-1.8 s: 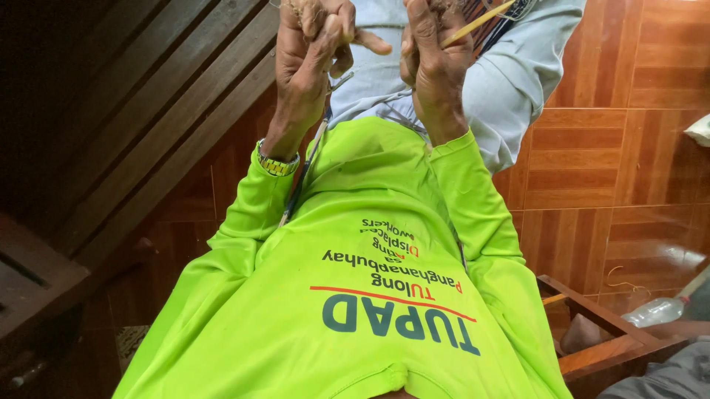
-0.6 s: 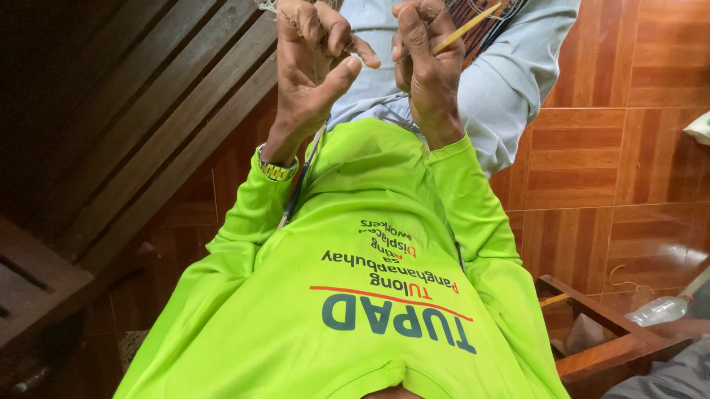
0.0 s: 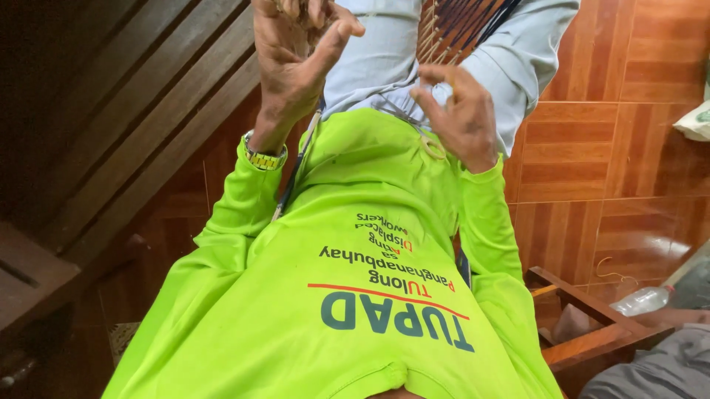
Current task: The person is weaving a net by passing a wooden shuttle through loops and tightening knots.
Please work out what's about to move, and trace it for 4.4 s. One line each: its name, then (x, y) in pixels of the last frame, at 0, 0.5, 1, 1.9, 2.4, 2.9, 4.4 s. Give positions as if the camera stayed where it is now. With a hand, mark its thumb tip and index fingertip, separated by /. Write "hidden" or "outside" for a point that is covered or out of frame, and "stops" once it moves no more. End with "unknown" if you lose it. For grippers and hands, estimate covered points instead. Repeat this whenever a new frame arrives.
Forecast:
yellow wooden netting shuttle: (451, 95) (442, 134) (444, 135) (487, 144) (458, 150) (444, 136) (441, 139)
scissors with pale yellow handles: (422, 133) (419, 134) (421, 137) (450, 140) (409, 84) (402, 72) (398, 73)
pale mesh fishing net: (291, 7) hidden hidden hidden outside outside outside
left hand: (349, 23)/outside (319, 6)/outside (319, 7)/(295, 12) (315, 3)/outside (325, 9)/(300, 15) (322, 7)/(299, 15) (319, 9)/(303, 15)
right hand: (412, 90)/(415, 71) (434, 143)/(430, 136) (436, 149)/(431, 127) (450, 160)/(444, 116) (420, 116)/(435, 79) (413, 103)/(426, 66) (407, 107)/(420, 72)

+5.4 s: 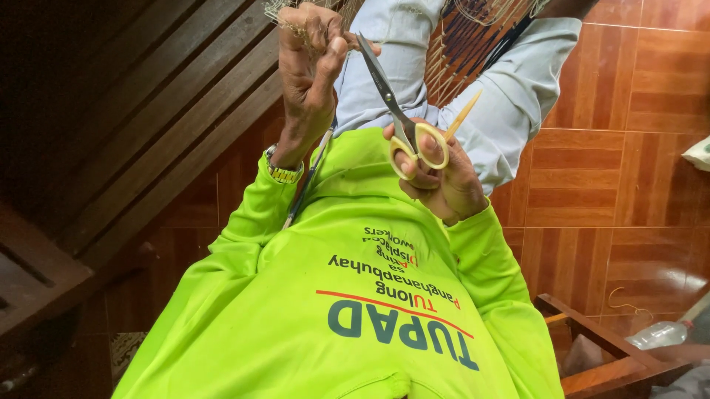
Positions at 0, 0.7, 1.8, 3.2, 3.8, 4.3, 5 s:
yellow wooden netting shuttle: (460, 119) (460, 116) (461, 119) (458, 115) (457, 115) (462, 149) (429, 114)
scissors with pale yellow handles: (395, 107) (395, 107) (397, 109) (393, 103) (393, 104) (390, 124) (403, 122)
pale mesh fishing net: (288, 16) (289, 17) (290, 21) (292, 22) (293, 24) (288, 22) outside
left hand: (340, 41)/(326, 47) (342, 43)/(327, 47) (340, 44)/(326, 50) (342, 45)/(326, 52) (344, 47)/(327, 52) (336, 40)/(325, 32) (321, 22)/(317, 29)
right hand: (425, 137)/(388, 132) (426, 136)/(388, 131) (428, 139)/(390, 133) (424, 131)/(385, 127) (423, 132)/(385, 127) (405, 166)/(394, 143) (421, 135)/(424, 108)

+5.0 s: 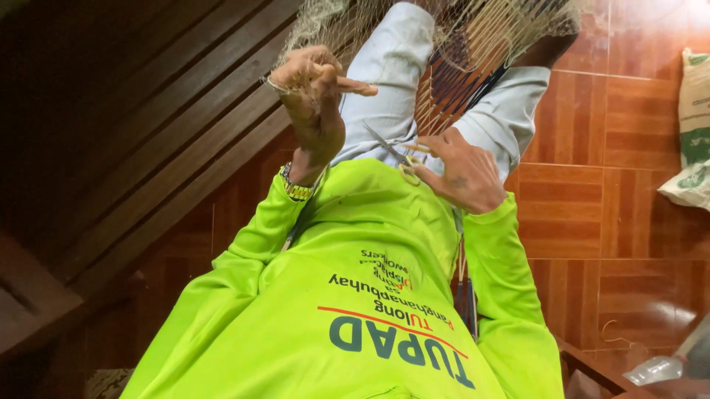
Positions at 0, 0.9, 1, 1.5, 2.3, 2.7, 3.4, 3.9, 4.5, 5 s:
yellow wooden netting shuttle: (420, 149) (405, 62) (401, 65) (396, 71) (402, 74) (405, 65) (398, 70) (382, 92) (407, 69) (354, 40)
pale mesh fishing net: (316, 29) (324, 41) (325, 41) (322, 44) (334, 43) (324, 44) (324, 47) (334, 36) (480, 77) (480, 77)
left hand: (327, 71)/(323, 76) (339, 83)/(334, 82) (338, 83)/(334, 82) (336, 86)/(332, 79) (340, 88)/(337, 80) (337, 89)/(331, 77) (339, 89)/(331, 81) (357, 72)/(349, 62) (395, 78)/(385, 74) (385, 39)/(378, 50)
right hand: (413, 168)/(416, 144) (436, 57)/(426, 59) (431, 59)/(422, 61) (419, 58)/(413, 65) (422, 56)/(421, 61) (432, 46)/(424, 55) (427, 48)/(419, 59) (397, 72)/(399, 76) (416, 65)/(406, 40) unknown

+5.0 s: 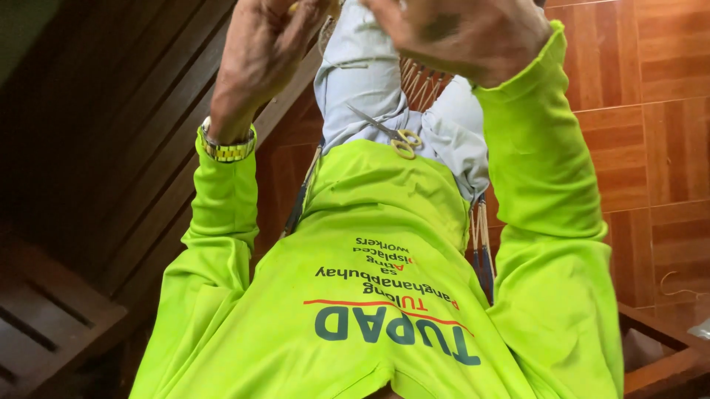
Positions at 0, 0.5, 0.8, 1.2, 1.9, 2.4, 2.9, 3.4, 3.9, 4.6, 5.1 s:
yellow wooden netting shuttle: (294, 8) (303, 19) (308, 25) (315, 34) (353, 23) (344, 25) (336, 26) (327, 28) (347, 24) (355, 39) (329, 76)
left hand: outside/(324, 14) (282, 12)/(269, 48) (294, 3)/(274, 56) (337, 16)/(329, 46) (353, 21)/(360, 46) (325, 23)/(356, 46) (324, 26)/(354, 45) (327, 24)/(356, 46) (329, 30)/(359, 46) (330, 71)/(338, 73) (332, 96)/(331, 75)

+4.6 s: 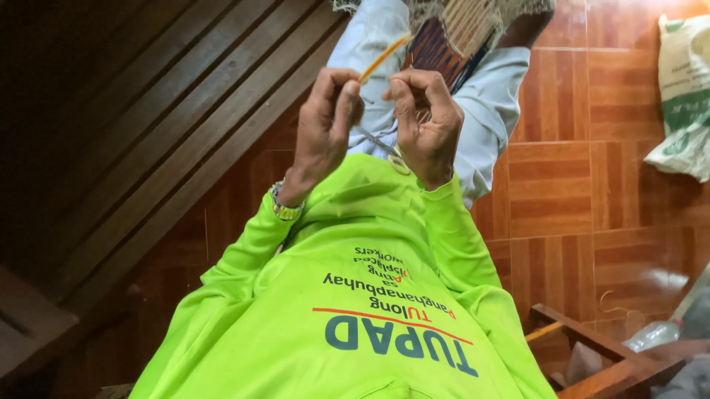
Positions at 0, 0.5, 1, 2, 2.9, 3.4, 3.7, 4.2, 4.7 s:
yellow wooden netting shuttle: (379, 60) (351, 92) (349, 92) (373, 65) (352, 50) (339, 41) (337, 42) (335, 40) (333, 65)
left hand: (352, 87)/(358, 89) (349, 110)/(350, 91) (345, 114)/(347, 111) (367, 82)/(376, 51) (369, 52)/(365, 61) (354, 40)/(348, 54) (353, 38)/(346, 54) (353, 36)/(347, 48) (339, 25)/(336, 51)
right hand: (396, 85)/(394, 81) (376, 78)/(371, 80) (362, 82)/(359, 85) (385, 69)/(386, 76) (432, 77)/(433, 82) (452, 87)/(448, 92) (461, 92)/(460, 97) (470, 97)/(467, 104) (483, 116)/(480, 120)

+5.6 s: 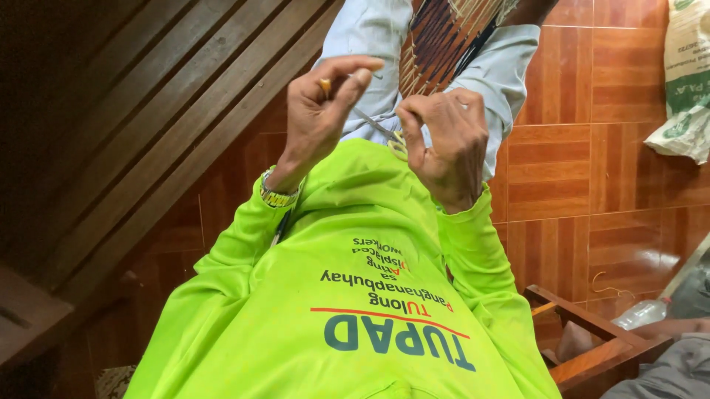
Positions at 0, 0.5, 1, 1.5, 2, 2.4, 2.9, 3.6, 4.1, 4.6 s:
yellow wooden netting shuttle: (325, 86) (344, 107) (304, 109) (286, 98) (296, 99) (281, 106) (279, 108) (297, 106) (280, 112) (278, 111)
left hand: (363, 76)/(376, 66) (386, 102)/(388, 93) (324, 73)/(332, 79) (321, 78)/(326, 90) (330, 84)/(331, 91) (318, 86)/(323, 84) (317, 85)/(324, 87) (335, 92)/(331, 96) (314, 88)/(321, 87) (313, 89)/(320, 89)
right hand: (402, 106)/(405, 113) (397, 89)/(401, 94) (398, 41)/(396, 50) (326, 58)/(330, 70) (341, 78)/(345, 84) (346, 79)/(347, 92) (331, 61)/(330, 72) (344, 84)/(349, 94) (355, 53)/(344, 70) (328, 66)/(324, 75)

